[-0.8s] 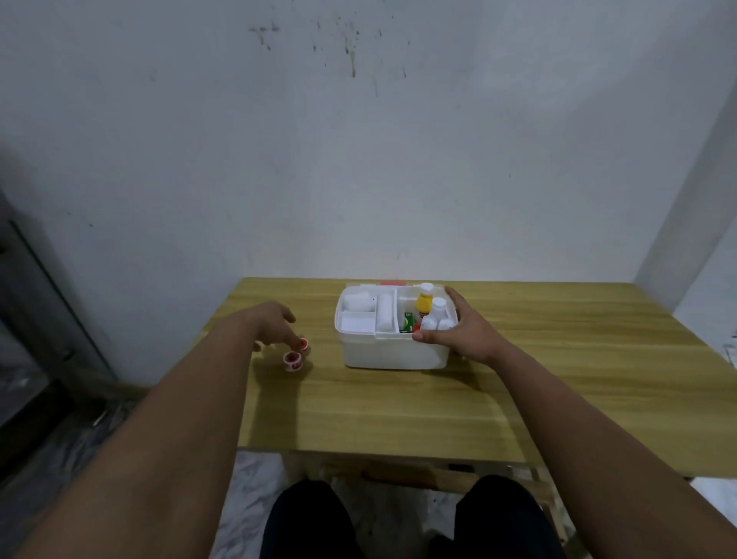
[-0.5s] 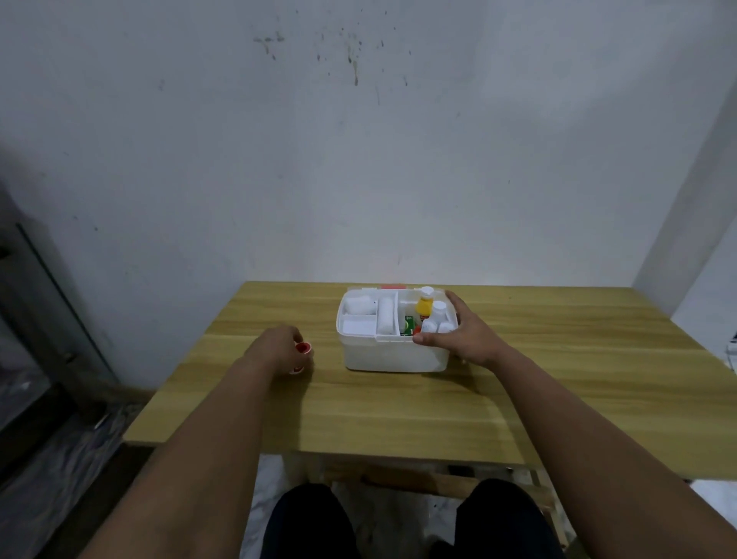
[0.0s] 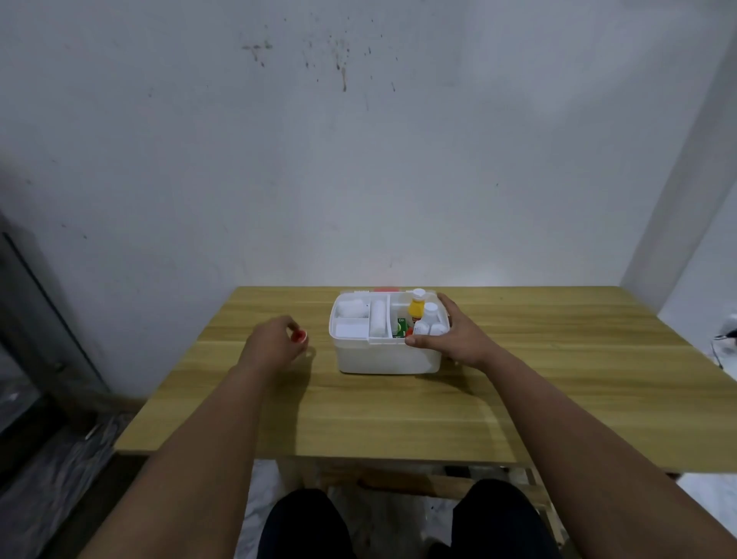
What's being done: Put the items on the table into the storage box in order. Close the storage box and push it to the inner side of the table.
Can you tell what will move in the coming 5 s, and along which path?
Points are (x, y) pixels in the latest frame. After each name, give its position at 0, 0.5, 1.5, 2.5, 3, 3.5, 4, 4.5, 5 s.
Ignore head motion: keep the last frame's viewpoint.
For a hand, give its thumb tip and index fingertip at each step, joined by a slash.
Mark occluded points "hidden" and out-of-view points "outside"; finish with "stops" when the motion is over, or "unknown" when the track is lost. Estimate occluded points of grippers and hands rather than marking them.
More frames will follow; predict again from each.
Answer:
pair of red and white tape rolls: (298, 338) (363, 309) (352, 326) stops
white first-aid storage box with clear lid: (388, 335) (388, 336) (388, 335) (387, 331) (387, 334) (385, 340) (386, 344) (387, 339) (396, 286)
left hand: (307, 339)/(297, 333) (368, 317)/(362, 303) (332, 286)/(330, 291) (342, 219)/(342, 243) (345, 263)/(340, 266) (360, 324)/(344, 303) (359, 323)/(341, 302) (362, 328)/(340, 298) (374, 279)/(358, 259)
right hand: (406, 345)/(432, 296) (406, 344)/(435, 296) (429, 271)/(428, 296) (423, 223)/(426, 242) (434, 275)/(442, 269) (402, 325)/(434, 303) (406, 330)/(440, 304) (393, 340)/(442, 303) (398, 290)/(437, 260)

